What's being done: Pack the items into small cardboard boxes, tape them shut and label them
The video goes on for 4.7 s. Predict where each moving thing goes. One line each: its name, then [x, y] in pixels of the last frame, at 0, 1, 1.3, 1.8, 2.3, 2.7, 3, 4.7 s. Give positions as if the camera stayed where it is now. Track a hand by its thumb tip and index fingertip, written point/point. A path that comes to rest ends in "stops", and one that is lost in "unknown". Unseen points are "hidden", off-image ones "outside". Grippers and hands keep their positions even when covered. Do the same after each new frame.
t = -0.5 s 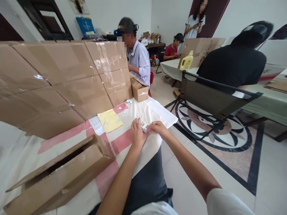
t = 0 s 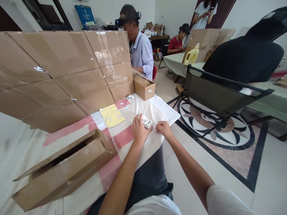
small brown cardboard box: [67, 167] [67, 167] [76, 166] [77, 162] [79, 163] [78, 162] [83, 157] [80, 162]
strip of clear tape: hidden [106, 156] [77, 154] [79, 150] [81, 149] stops
left hand: [151, 125]/[142, 114] [75, 176]/[78, 178] [57, 167]/[61, 167] [70, 156]/[68, 153] [70, 149]/[72, 145] [74, 156]/[66, 143] [73, 175]/[66, 152] [69, 177]/[65, 155]
right hand: [154, 126]/[159, 128] [122, 139]/[127, 137] [85, 153]/[79, 137] [88, 150]/[83, 136] [88, 150]/[84, 137] [91, 147]/[84, 137] [112, 120]/[106, 117] unknown

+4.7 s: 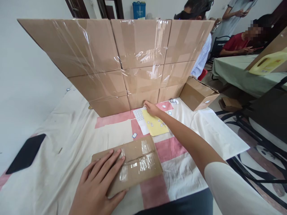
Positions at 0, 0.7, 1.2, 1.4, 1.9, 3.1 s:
small brown cardboard box: [128, 164] [129, 159] [125, 160] [125, 159] [126, 159] outside
small white label sticker: hidden [160, 148] [157, 155] [157, 155] [155, 152] hidden

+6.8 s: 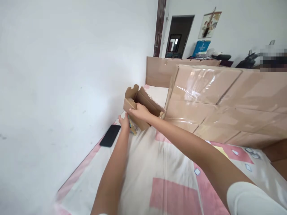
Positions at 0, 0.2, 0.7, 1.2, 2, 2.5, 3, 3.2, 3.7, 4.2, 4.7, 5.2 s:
small cardboard box with torn flap: [143, 109] [141, 132] outside outside [175, 209] [193, 210] [212, 212] [219, 212] stops
cartoon-printed pouch: [132, 127] [136, 131] [172, 160] outside outside hidden hidden hidden hidden hidden hidden hidden
right hand: [130, 109]/[134, 108] [147, 128]/[150, 124] outside outside outside outside outside outside outside outside outside outside

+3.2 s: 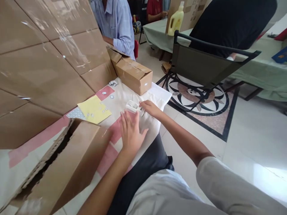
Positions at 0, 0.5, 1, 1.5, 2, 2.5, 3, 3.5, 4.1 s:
left hand: [143, 128]/[135, 111] [143, 114]/[129, 101] [146, 112]/[130, 100] [142, 114]/[130, 101] [141, 113]/[132, 101] stops
right hand: [139, 102]/[138, 109] [136, 106]/[141, 110] [139, 108]/[149, 110] [140, 112]/[144, 116] [143, 112]/[145, 116] [144, 111]/[150, 116] [144, 111]/[151, 115] [144, 111]/[147, 115] [145, 112]/[145, 115]

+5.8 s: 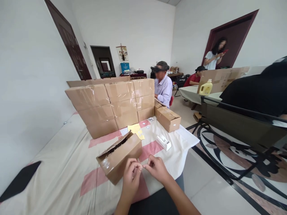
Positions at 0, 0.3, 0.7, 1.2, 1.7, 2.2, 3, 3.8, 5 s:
small cardboard box with torn flap: [120, 156] [120, 156] [118, 156] [116, 159] [117, 159] [114, 159] [111, 157] [120, 145] [120, 145]
strip of clear tape: [143, 167] [112, 162] [116, 145] [119, 144] [126, 139] [127, 140] hidden hidden hidden
left hand: [139, 165]/[140, 169] [114, 161]/[115, 164] [118, 145]/[117, 149] [120, 142]/[117, 144] [127, 140]/[124, 141] [128, 141]/[125, 139] [127, 152]/[126, 141] [146, 150]/[148, 143] [144, 146]/[145, 144]
right hand: [143, 163]/[150, 165] [142, 139]/[142, 131] [131, 140]/[125, 137] [131, 141]/[125, 138] [131, 141]/[126, 137] [131, 141]/[126, 137] [131, 143]/[130, 135] [140, 137]/[139, 136] [141, 138]/[140, 138]

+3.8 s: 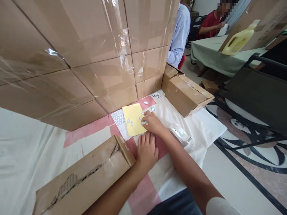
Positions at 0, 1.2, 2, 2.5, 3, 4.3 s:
small white label sticker: hidden hidden hidden [146, 121] [140, 133] [123, 152]
left hand: [154, 147]/[156, 135] [152, 142]/[153, 138] [149, 142]/[149, 138] [150, 142]/[152, 137] [136, 171]/[142, 161] [107, 159]/[102, 141]
right hand: [144, 124]/[142, 123] [146, 127]/[144, 128] [148, 127]/[144, 125] [148, 123]/[145, 124] [140, 135]/[141, 132] [128, 150]/[129, 152]

